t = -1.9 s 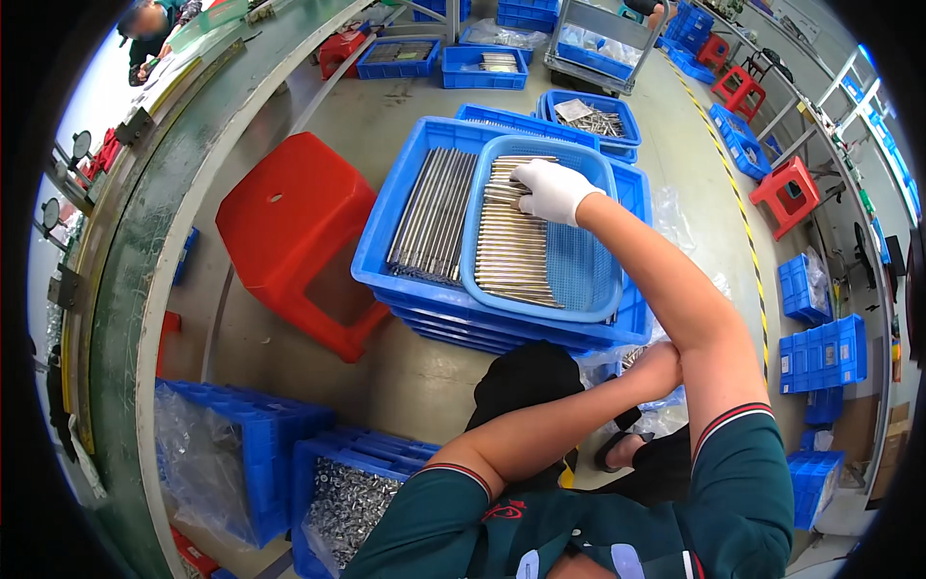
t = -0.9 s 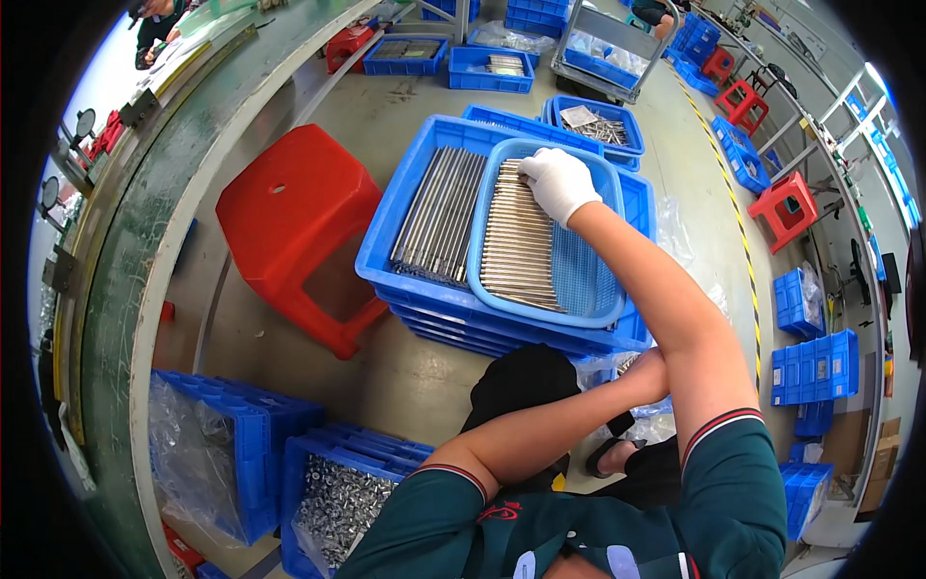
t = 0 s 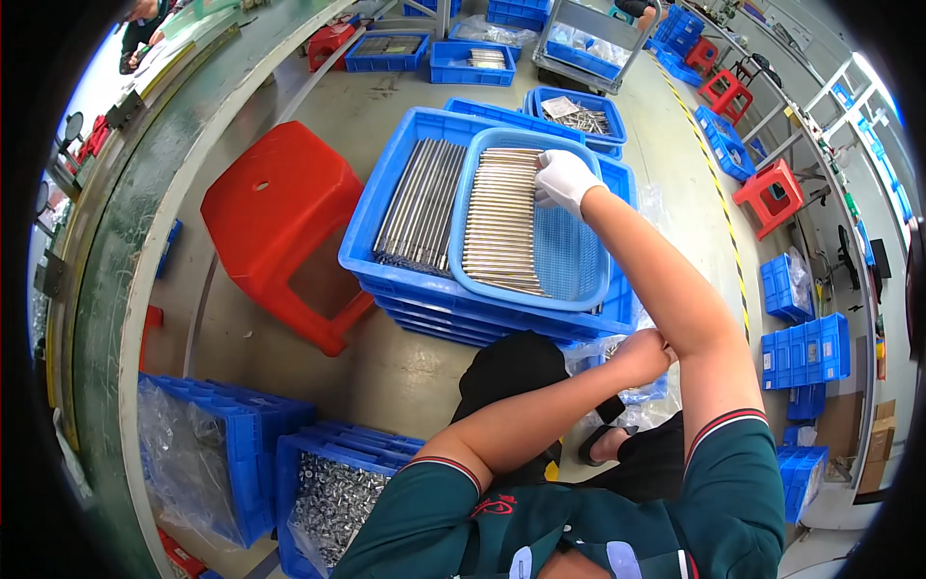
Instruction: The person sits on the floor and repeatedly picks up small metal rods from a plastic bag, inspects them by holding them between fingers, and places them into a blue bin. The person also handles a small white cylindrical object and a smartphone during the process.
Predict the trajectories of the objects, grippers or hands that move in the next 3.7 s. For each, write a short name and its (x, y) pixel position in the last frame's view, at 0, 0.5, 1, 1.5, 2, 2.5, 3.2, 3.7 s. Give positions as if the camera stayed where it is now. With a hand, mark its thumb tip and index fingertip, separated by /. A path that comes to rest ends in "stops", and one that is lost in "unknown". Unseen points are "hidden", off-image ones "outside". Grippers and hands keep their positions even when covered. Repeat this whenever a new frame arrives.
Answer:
right hand: (534, 179)/(527, 176) (544, 173)/(537, 176) (702, 245)/(695, 241) (616, 365)/(615, 366) (613, 361)/(612, 356) (605, 370)/(606, 368) (604, 374)/(604, 372) (608, 377)/(606, 378)

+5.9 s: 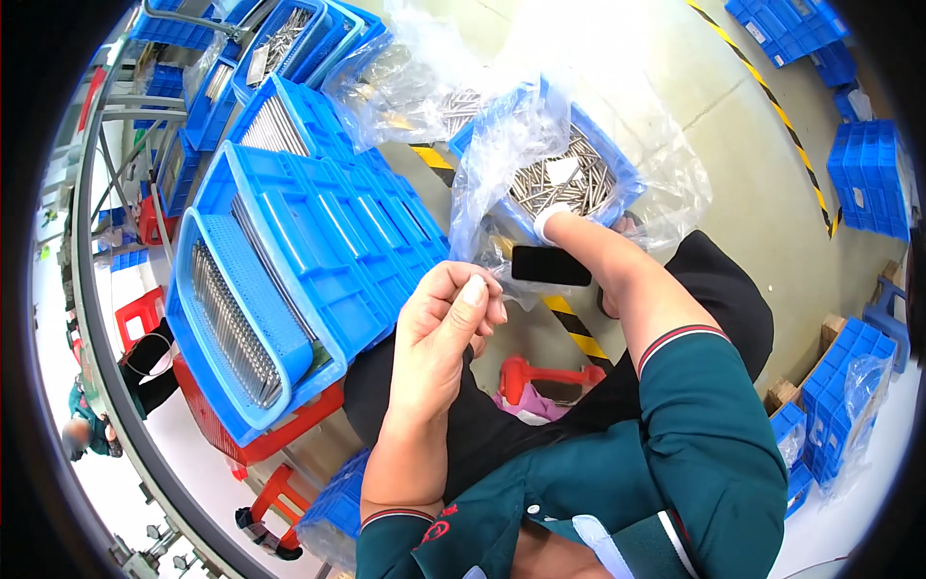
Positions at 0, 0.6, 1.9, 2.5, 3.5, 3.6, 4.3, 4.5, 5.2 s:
black smartphone: (551, 265) (551, 265) hidden (565, 324) (263, 526) (254, 516) (241, 450) (229, 443) (223, 413)
bunch of small metal rods: hidden hidden hidden hidden (301, 502) (317, 502) (300, 443) (283, 436) (258, 388)
small blue bin of rods with plastic liner: (547, 171) (547, 182) (547, 194) stops
left hand: (477, 282)/(492, 290) (419, 251)/(449, 264) (469, 245)/(491, 263) (457, 222)/(477, 230) (483, 194)/(502, 198) (506, 191)/(519, 206) (475, 198)/(482, 191) (486, 186)/(493, 191) (495, 228)/(503, 202)
right hand: (543, 230)/(544, 226) (569, 157)/(566, 164) (578, 279)/(581, 268) (608, 301)/(616, 292) (298, 495)/(310, 500) (279, 483)/(291, 490) (250, 429)/(255, 430) (243, 429)/(245, 426) (245, 396)/(246, 403)

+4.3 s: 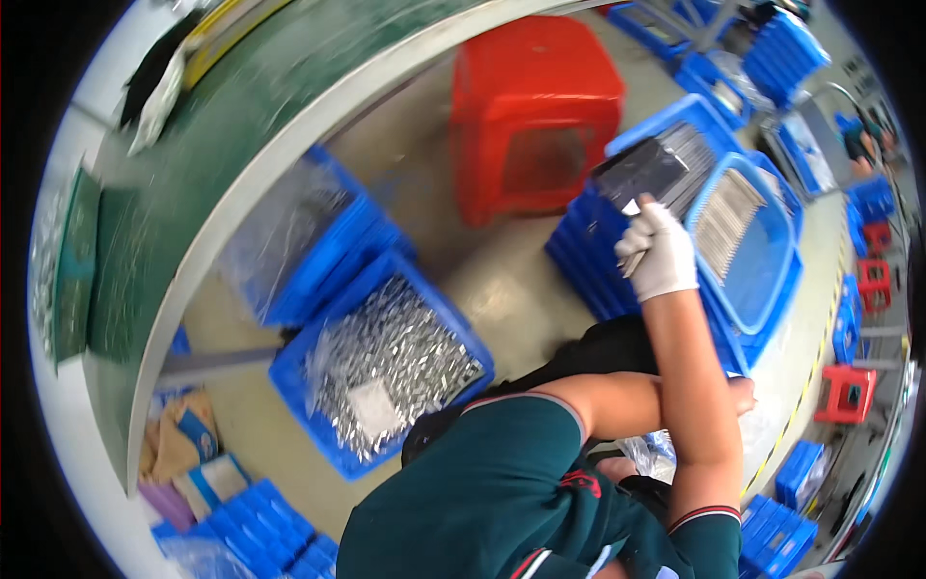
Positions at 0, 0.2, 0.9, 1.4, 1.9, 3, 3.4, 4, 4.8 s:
black smartphone: (639, 175) (655, 165) (667, 164) stops
bunch of small metal rods: (631, 263) (649, 250) (692, 240) (765, 276) (747, 416) (726, 445) (723, 446) (758, 441) (758, 441)
left hand: (748, 412)/(739, 407) (747, 413)/(737, 411) (752, 430)/(748, 426) (756, 417)/(756, 413) (750, 389)/(759, 405) (750, 418)/(743, 408) (750, 424)/(745, 412) (769, 408)/(758, 415) (763, 410)/(757, 417)
right hand: (654, 202)/(656, 211) (658, 193)/(657, 196) (664, 197)/(671, 206) (773, 217)/(772, 236) (791, 409)/(780, 415) (736, 440)/(723, 439) (728, 435)/(717, 439) (753, 449)/(743, 444) (755, 445)/(744, 448)

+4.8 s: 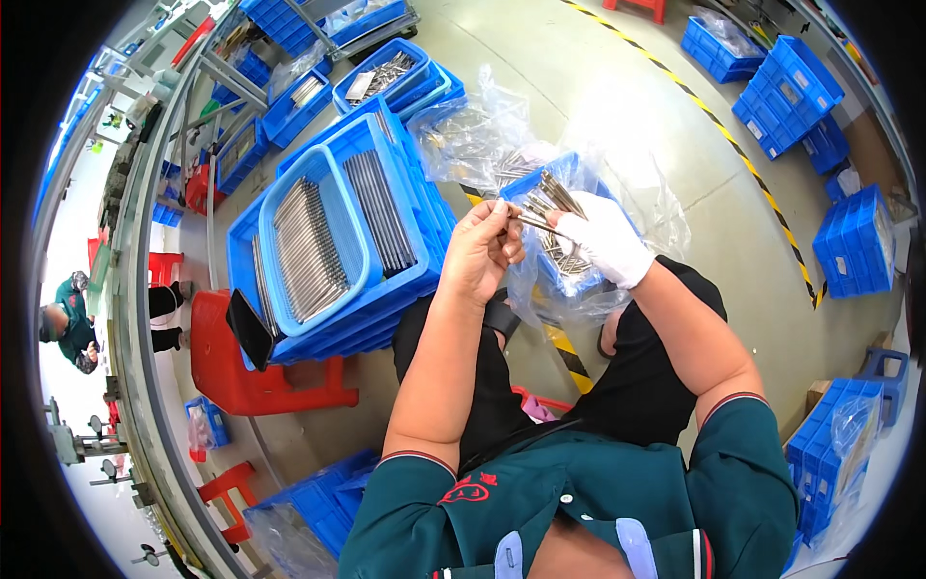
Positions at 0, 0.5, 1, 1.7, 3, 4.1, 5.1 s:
bunch of small metal rods: (553, 207) (551, 207) (551, 205) (552, 213) (547, 211) (548, 225) (544, 229)
left hand: (502, 204)/(510, 214) (509, 213)/(517, 213) (507, 219)/(519, 209) (510, 223)/(519, 220) (522, 223)/(521, 221) (514, 221)/(519, 227) (510, 226)/(514, 231)
right hand: (552, 217)/(560, 230) (552, 217)/(554, 224) (553, 217)/(553, 218) (552, 224)/(557, 225) (550, 223)/(556, 233) (552, 236)/(560, 236) (548, 241)/(561, 236)

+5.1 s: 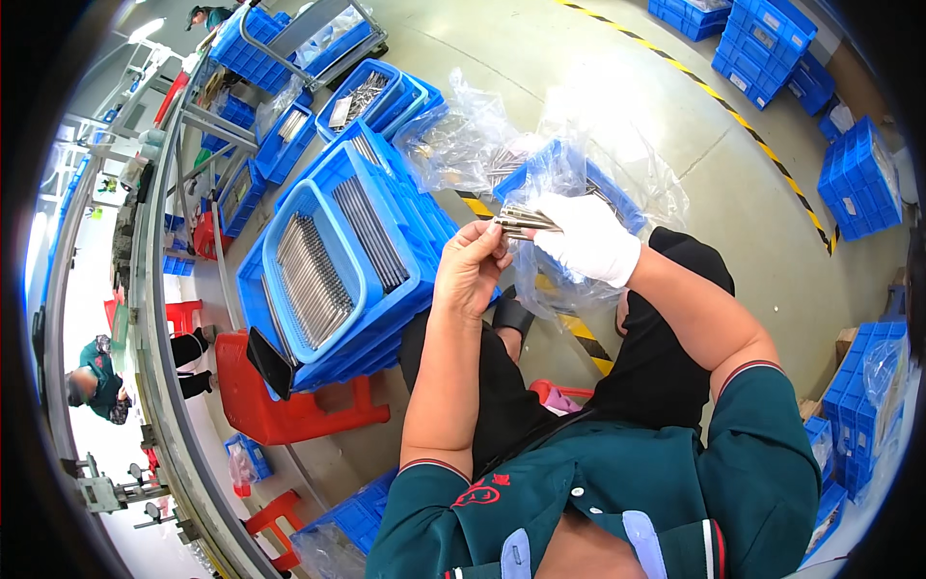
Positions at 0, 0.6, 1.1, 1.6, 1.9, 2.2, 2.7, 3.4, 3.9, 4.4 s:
bunch of small metal rods: (527, 223) (534, 213) (526, 228) (527, 232) (530, 236) (523, 246) (528, 237) (522, 250) stops
right hand: (532, 234)/(546, 227) (536, 225)/(544, 226) (531, 236)/(542, 237) (530, 238)/(539, 239) (529, 229)/(543, 261) (522, 244)/(543, 266) (524, 239)/(539, 240) (520, 243)/(544, 271) (519, 253)/(548, 269) (520, 256)/(551, 271)

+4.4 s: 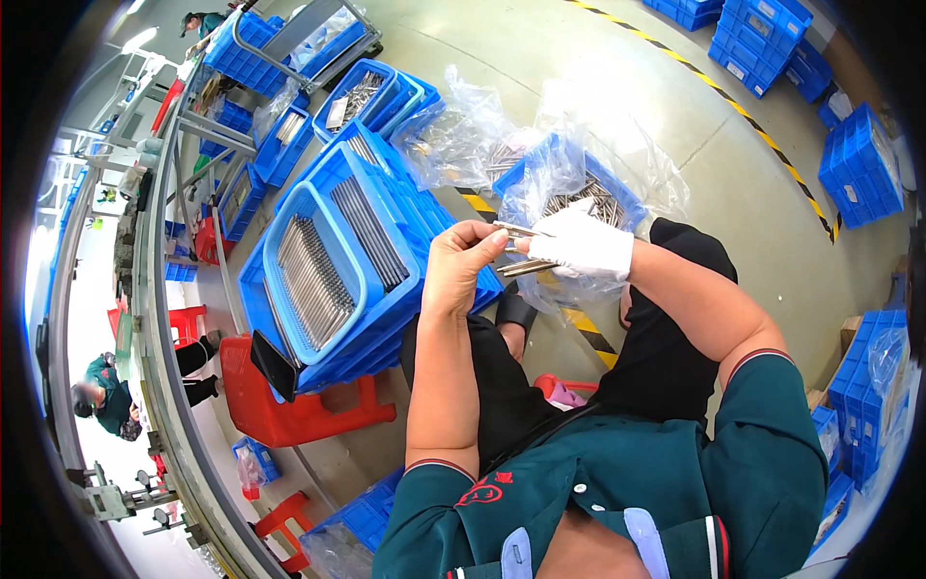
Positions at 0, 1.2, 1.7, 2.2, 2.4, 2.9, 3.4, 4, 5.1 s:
bunch of small metal rods: (524, 250) (542, 244) (547, 280) (543, 210) (545, 212) (538, 246) (530, 259) (532, 232) (528, 221)
left hand: (501, 236)/(499, 233) (476, 200)/(486, 208) (556, 205)/(564, 216) (514, 190)/(534, 180) (521, 192)/(541, 187) (507, 192)/(497, 199) (514, 196)/(501, 201) (502, 188)/(493, 194) (392, 399)/(400, 398)
right hand: (520, 251)/(551, 265) (542, 227)/(553, 242) (532, 274)/(539, 269) (525, 159)/(532, 181) (530, 156)/(535, 178) (525, 219)/(529, 243) (522, 240)/(520, 252) (524, 237)/(533, 244) (540, 229)/(546, 241)

